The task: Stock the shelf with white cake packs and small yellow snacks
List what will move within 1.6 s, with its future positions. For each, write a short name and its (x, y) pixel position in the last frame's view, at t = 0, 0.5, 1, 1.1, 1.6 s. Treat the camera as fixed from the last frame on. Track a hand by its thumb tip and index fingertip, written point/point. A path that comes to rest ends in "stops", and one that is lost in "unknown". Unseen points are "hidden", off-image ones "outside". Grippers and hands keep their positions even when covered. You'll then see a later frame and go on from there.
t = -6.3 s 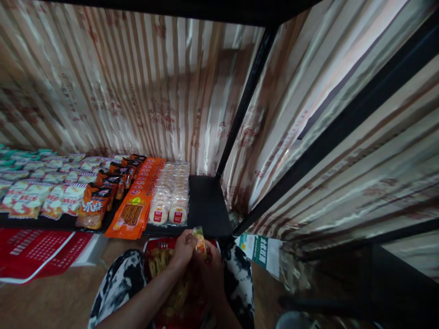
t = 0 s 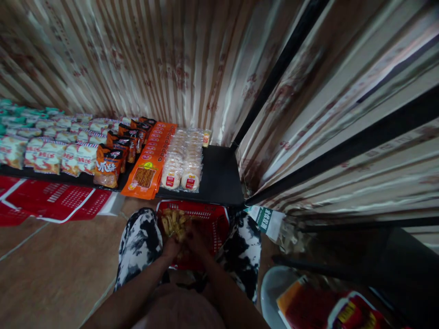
small yellow snack pack: hidden (188, 232) (191, 233) (192, 231) (201, 217)
right hand: (187, 238)/(185, 233) (192, 227)/(190, 231) unknown

